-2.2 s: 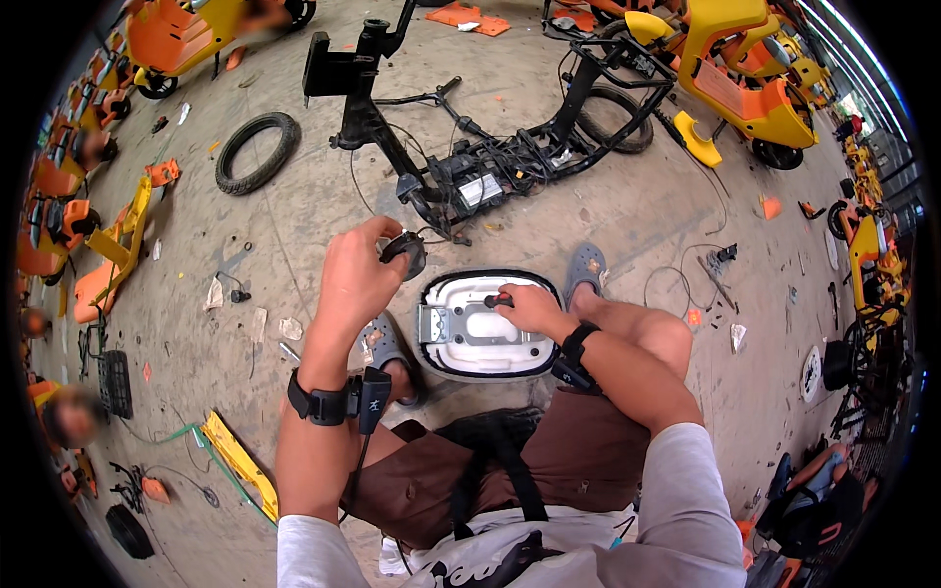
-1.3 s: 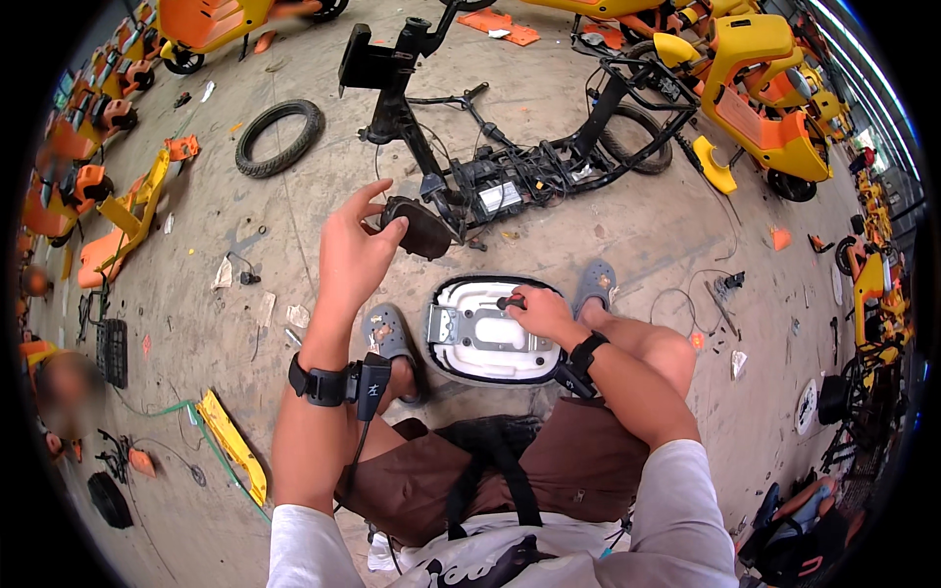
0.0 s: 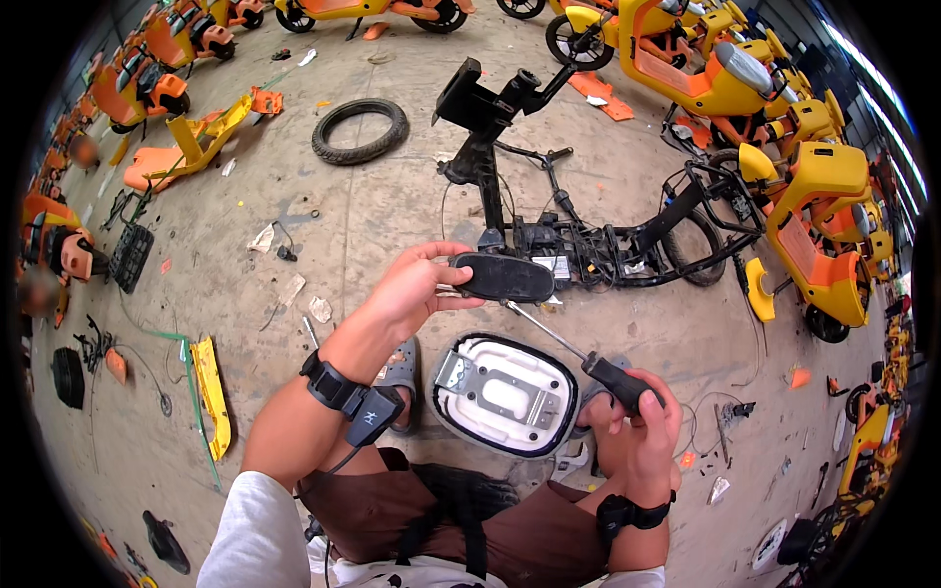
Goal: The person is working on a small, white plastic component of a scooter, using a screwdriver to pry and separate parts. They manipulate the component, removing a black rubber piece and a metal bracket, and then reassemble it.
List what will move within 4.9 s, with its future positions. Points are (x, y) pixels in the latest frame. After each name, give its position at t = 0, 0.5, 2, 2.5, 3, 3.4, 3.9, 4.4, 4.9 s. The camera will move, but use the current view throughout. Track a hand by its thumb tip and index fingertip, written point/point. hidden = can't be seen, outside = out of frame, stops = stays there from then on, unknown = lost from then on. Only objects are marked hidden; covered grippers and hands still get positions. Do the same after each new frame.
right hand: (646, 392)/(627, 372) (641, 393)/(620, 373) (641, 393)/(622, 372) (642, 391)/(622, 372) (643, 389)/(620, 373) (646, 385)/(620, 373) (645, 382)/(616, 372) (647, 383)/(616, 375) (668, 391)/(640, 375)

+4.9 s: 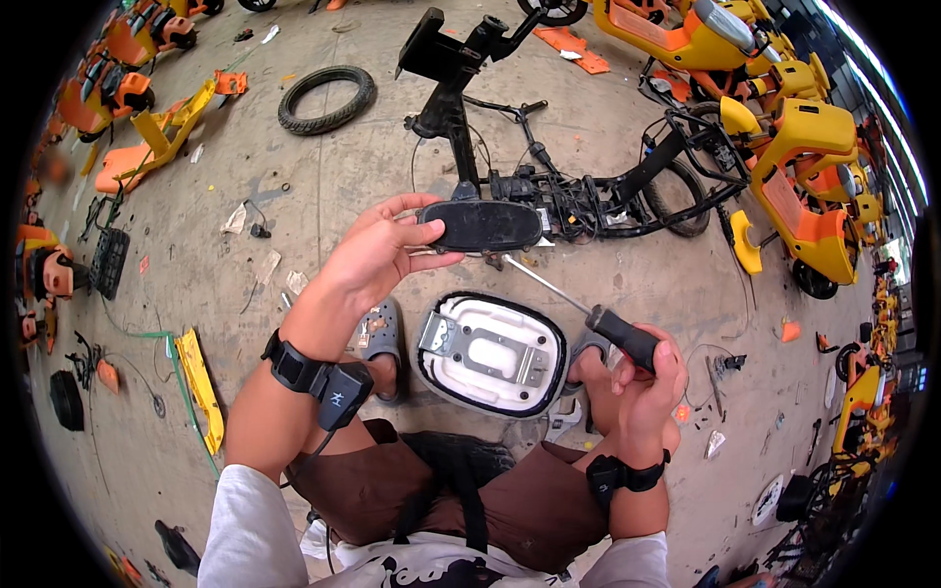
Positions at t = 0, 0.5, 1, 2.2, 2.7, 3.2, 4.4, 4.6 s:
black oval plastic module with cable: (479, 226) (484, 232) (482, 234) (488, 246) (478, 247) (450, 227) (473, 241) (471, 246)
screwdriver with black and red handle: (603, 320) (599, 327) (590, 327) (586, 327) (571, 331) (606, 315) (608, 298) (593, 304)
left hand: (439, 223)/(443, 204) (447, 228)/(447, 204) (450, 232)/(451, 206) (463, 247)/(462, 214) (460, 250)/(458, 214) (419, 214)/(424, 199) (454, 231)/(461, 209) (459, 235)/(462, 212)
right hand: (662, 343)/(631, 328) (659, 355)/(636, 331) (651, 351)/(630, 330) (647, 340)/(621, 331) (615, 348)/(643, 311) (601, 320)/(627, 297) (595, 325)/(636, 280) (587, 329)/(619, 282)

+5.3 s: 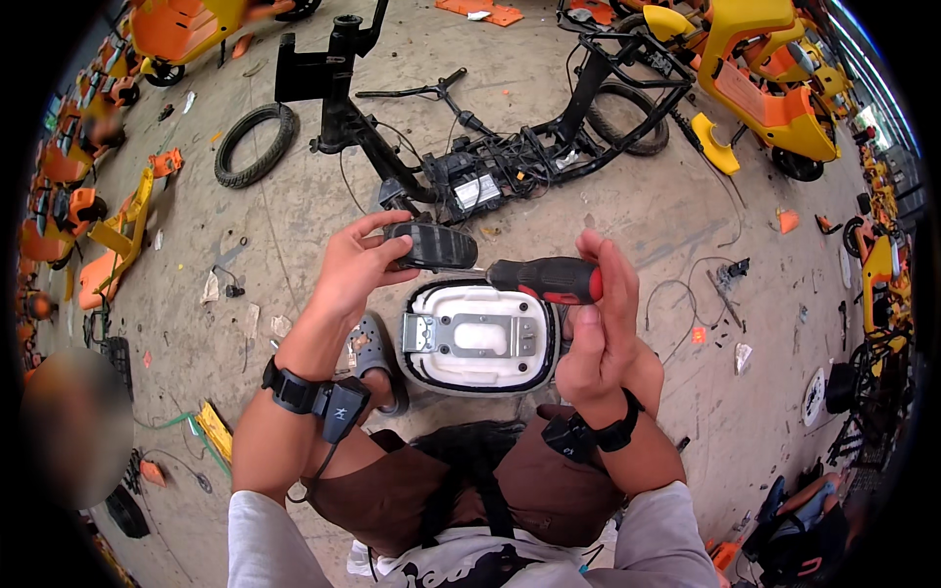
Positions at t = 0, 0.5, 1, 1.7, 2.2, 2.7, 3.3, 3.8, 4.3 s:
black oval plastic module with cable: (432, 247) (428, 249) (426, 247) (425, 247) (417, 246) (397, 240) (391, 235) (394, 236) (398, 242)
screwdriver with black and red handle: (522, 276) (532, 261) (527, 260) (519, 265) (522, 264) (557, 254) (545, 246) stops
left hand: (406, 237)/(409, 217) (402, 242)/(405, 218) (402, 241)/(403, 218) (401, 241)/(404, 217) (389, 240)/(392, 214) (373, 232)/(378, 208) stops
right hand: (562, 303)/(593, 247) (573, 278)/(589, 232) (586, 280)/(586, 230) (578, 281)/(588, 233) (572, 275)/(575, 236) (575, 256)/(590, 211) (554, 262)/(567, 212) (551, 261)/(573, 216) (544, 272)/(558, 219)

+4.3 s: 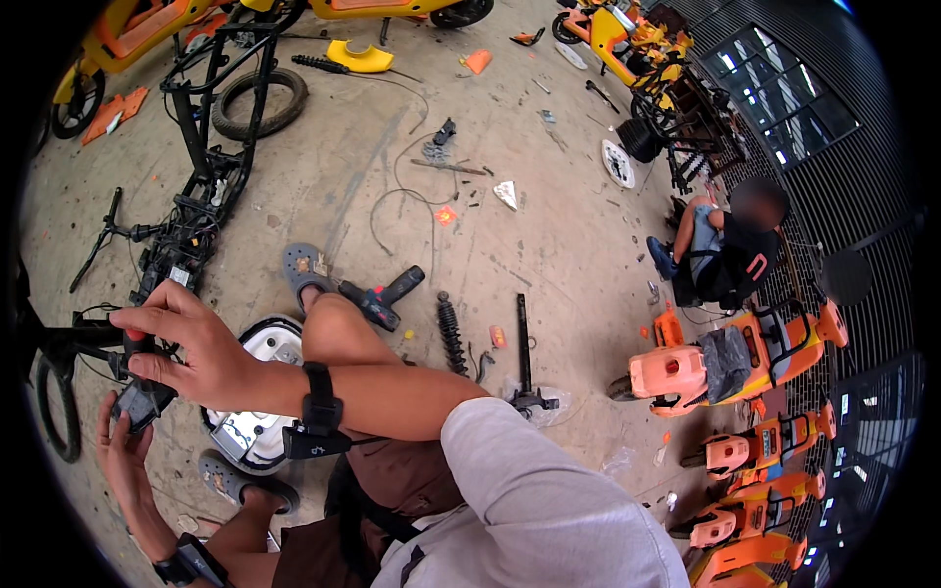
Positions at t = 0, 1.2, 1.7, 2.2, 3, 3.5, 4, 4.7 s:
black oval plastic module with cable: (140, 401) (140, 400) (130, 398) (122, 390) (123, 379) (131, 394) (134, 400) (123, 387)
screwdriver with black and red handle: (137, 353) (152, 365) (150, 378) (154, 365) (159, 342) (146, 367) (147, 362) (164, 395)
right hand: (149, 366)/(125, 321) (161, 363)/(154, 298) (171, 387)/(152, 324) (171, 372)/(166, 306) (163, 345)/(170, 291) (149, 390)/(134, 330) (145, 393)/(133, 329) (151, 412)/(145, 387)

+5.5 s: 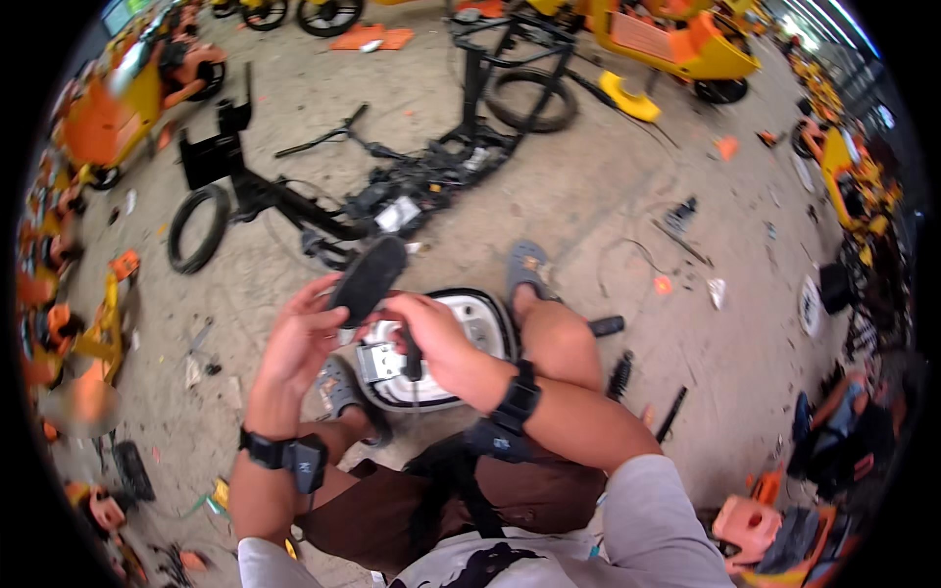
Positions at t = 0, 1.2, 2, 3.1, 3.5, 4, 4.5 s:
black oval plastic module with cable: (368, 281) (342, 281) (361, 360) (282, 314) (268, 352) (334, 399) (321, 387)
screwdriver with black and red handle: (412, 357) (409, 339) (410, 315) (399, 328) (399, 302) (405, 337) (352, 309)
left hand: (338, 313)/(339, 278) (356, 321)/(331, 286) (341, 383)/(346, 348) (279, 345)/(267, 308) (267, 349)/(270, 346) (347, 416)/(324, 407) (230, 364)/(239, 372)
right hand: (386, 302)/(378, 308) (382, 323)/(368, 296) (380, 319)/(371, 302) (399, 266)/(395, 268) (386, 311)/(403, 298) (393, 320)/(399, 299) (328, 312)/(339, 283)

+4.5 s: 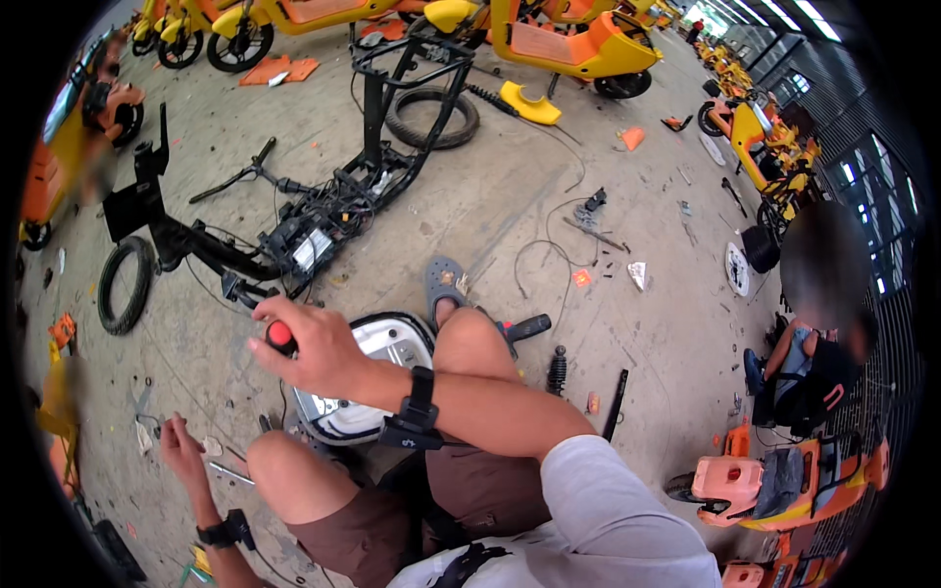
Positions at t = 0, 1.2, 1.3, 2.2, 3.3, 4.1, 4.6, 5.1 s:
screwdriver with black and red handle: (281, 341) (333, 360) (324, 364) hidden hidden hidden hidden (645, 431)
left hand: (175, 415)/(185, 423) outside outside (408, 540)/(403, 531) (453, 555)/(459, 549) (422, 545)/(427, 543) outside unknown
right hand: (259, 346)/(266, 317) (330, 380)/(337, 354) (324, 385)/(331, 358) (309, 312)/(310, 303) (322, 287)/(325, 280) (321, 289)/(325, 281) (357, 255)/(360, 251) (639, 428)/(639, 435)

